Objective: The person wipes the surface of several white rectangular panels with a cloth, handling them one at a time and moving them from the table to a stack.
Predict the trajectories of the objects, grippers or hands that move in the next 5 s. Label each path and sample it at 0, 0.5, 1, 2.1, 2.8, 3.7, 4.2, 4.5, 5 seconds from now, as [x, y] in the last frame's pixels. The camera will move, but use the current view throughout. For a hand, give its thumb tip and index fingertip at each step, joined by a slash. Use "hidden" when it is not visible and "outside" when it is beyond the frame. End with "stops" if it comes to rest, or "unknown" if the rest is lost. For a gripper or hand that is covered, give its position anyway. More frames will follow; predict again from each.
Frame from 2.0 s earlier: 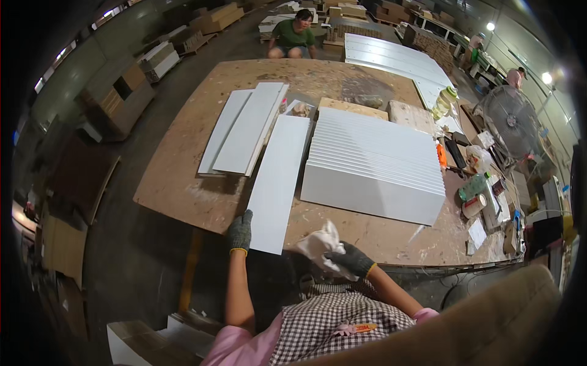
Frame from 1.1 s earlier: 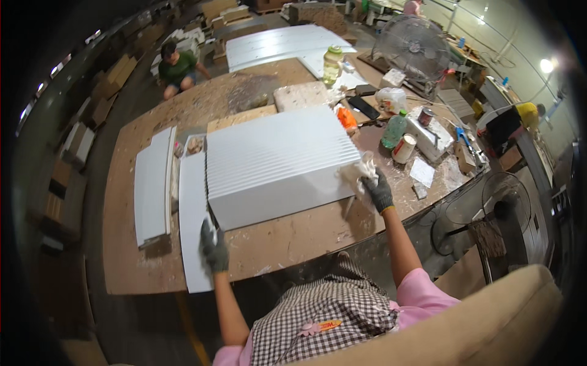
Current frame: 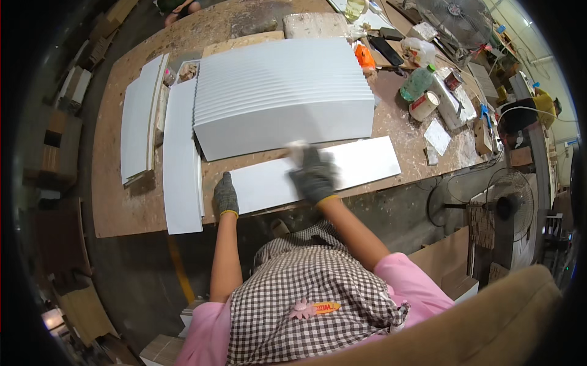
white wiping cloth: [305, 157] [379, 150] [252, 83] [291, 80] stops
small dark scraper blade: hidden hidden hidden [457, 107] [363, 150] [346, 155] [346, 155] [338, 157] [334, 157]
left hand: [226, 172]/[227, 179] [223, 175]/[224, 179] [219, 175]/[221, 184] [210, 176]/[217, 187] [223, 179]/[224, 180] [226, 183]/[226, 178] [228, 178]/[226, 180] [226, 183]/[225, 175] [225, 181]/[225, 176]
right hand: [290, 174]/[303, 149] [367, 153]/[381, 137] [263, 91]/[265, 65] [456, 109]/[458, 116] [361, 159]/[364, 151] [351, 165]/[352, 154] [347, 165]/[349, 154] [342, 166]/[343, 156] [338, 166]/[340, 155]

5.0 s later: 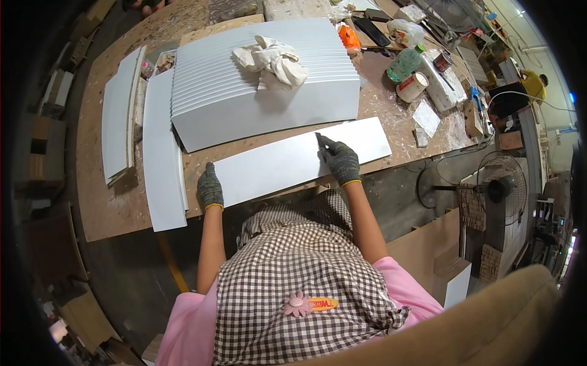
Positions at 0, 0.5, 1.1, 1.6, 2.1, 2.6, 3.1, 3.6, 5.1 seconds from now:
small dark scraper blade: [320, 141] [323, 139] [316, 144] [316, 142] [318, 142] [333, 136] [343, 134] [336, 135] [364, 129]
right hand: [324, 149]/[326, 138] [327, 149]/[328, 137] [323, 155]/[322, 143] [326, 151]/[323, 139] [326, 152]/[320, 140] [336, 146]/[334, 133] [343, 143]/[344, 131] [338, 146]/[338, 133] [363, 138]/[363, 127]

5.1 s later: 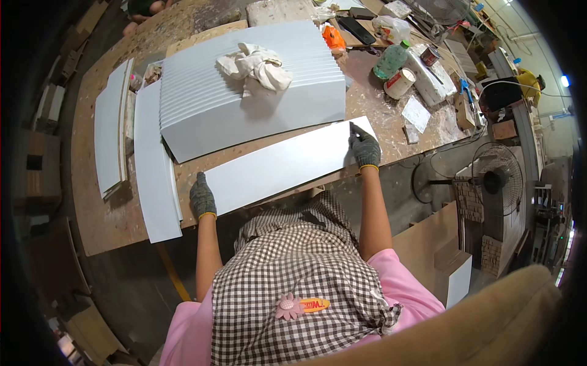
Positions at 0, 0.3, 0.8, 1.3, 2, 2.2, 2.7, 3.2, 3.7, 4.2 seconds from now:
small dark scraper blade: [352, 129] [358, 128] [334, 137] [315, 142] [299, 149] [304, 147] [298, 148] [301, 148] [279, 155] [272, 158]
left hand: [199, 174]/[203, 180] [199, 176]/[202, 180] [199, 174]/[203, 181] [202, 178]/[206, 181] [208, 178]/[212, 181] [214, 180]/[212, 177] stops
right hand: [352, 139]/[352, 128] [356, 136]/[356, 124] [341, 145]/[339, 132] [316, 152]/[314, 139] [310, 157]/[306, 145] [312, 155]/[309, 143] [299, 159]/[298, 146] [300, 158]/[298, 145] [288, 165]/[283, 153] [282, 166]/[278, 153]

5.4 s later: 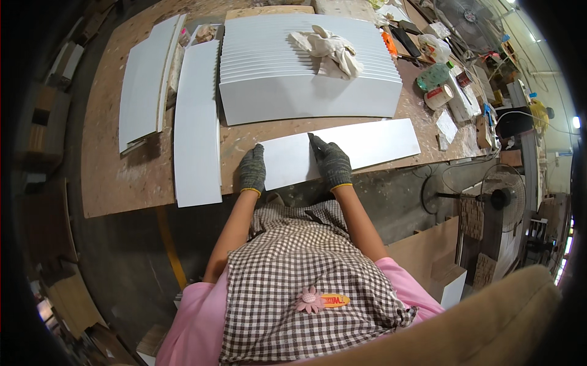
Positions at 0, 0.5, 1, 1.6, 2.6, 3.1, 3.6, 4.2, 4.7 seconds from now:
small dark scraper blade: [312, 140] [317, 139] [302, 142] [338, 135] [356, 134] [363, 132] [380, 131] [370, 132] [359, 132]
left hand: [259, 150]/[258, 149] [258, 150]/[256, 151] [249, 147]/[257, 156] [249, 158]/[242, 147] [250, 151]/[248, 154] [245, 156]/[244, 153] [241, 162]/[241, 152] stops
right hand: [323, 151]/[318, 136] [321, 152]/[317, 136] [306, 153]/[300, 139] [346, 143]/[345, 132] [361, 144]/[361, 131] [369, 142]/[367, 131] [381, 141]/[380, 129] [379, 141]/[376, 129] [366, 146]/[360, 132]

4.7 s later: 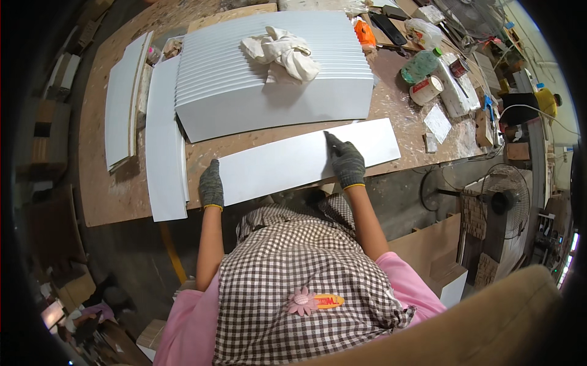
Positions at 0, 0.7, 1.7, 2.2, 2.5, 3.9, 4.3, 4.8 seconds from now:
white wiping cloth: [282, 55] [282, 55] [282, 55] [282, 55] [282, 55] [287, 150] [331, 134] [320, 142]
white rectangular panel: [308, 159] [307, 159] [315, 156] [303, 160] [295, 167] [310, 159] stops
small dark scraper blade: [327, 138] [314, 142] [260, 175] [460, 101] [470, 95] hidden hidden hidden
left hand: [213, 172]/[214, 164] [205, 160]/[223, 166] [205, 167]/[212, 161] [203, 158]/[214, 166] [195, 169]/[207, 174] [218, 166]/[219, 163] stops
right hand: [335, 153]/[329, 138] [323, 155]/[314, 139] [269, 182]/[255, 175] [460, 103]/[462, 104] [466, 91]/[468, 90] [292, 169]/[289, 149] [309, 148]/[316, 127] [295, 158]/[298, 138]

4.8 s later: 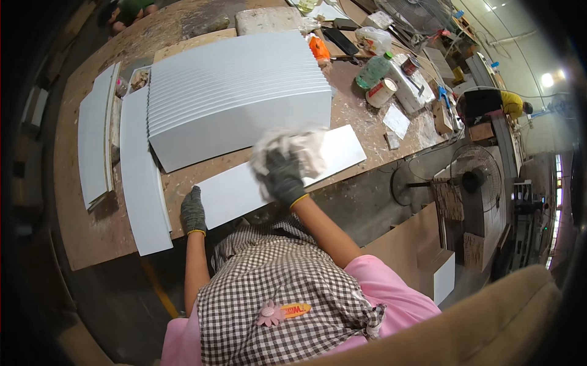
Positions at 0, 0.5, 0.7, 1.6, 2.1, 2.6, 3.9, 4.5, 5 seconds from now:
white wiping cloth: [289, 157] [298, 162] [242, 100] [233, 101] [233, 101] [233, 101] [233, 101] [233, 101] [220, 191]
small gray sanding pad: [392, 140] [392, 140] [392, 140] [406, 132] [404, 131] [359, 167] [389, 155] [396, 140] [396, 140]
left hand: [194, 194]/[196, 190] [195, 189]/[194, 192] [192, 191]/[190, 186] [181, 197]/[180, 187] [182, 191]/[182, 190] [182, 196]/[181, 186] [186, 192]/[183, 189] [187, 177]/[200, 188] [204, 190]/[202, 185]
right hand: [269, 175]/[270, 156] [281, 176]/[285, 168] [253, 115]/[266, 90] [399, 129]/[404, 126] [400, 129]/[404, 128] [355, 174]/[364, 160] [386, 152]/[396, 144] [251, 91]/[255, 60] [217, 216]/[206, 205]

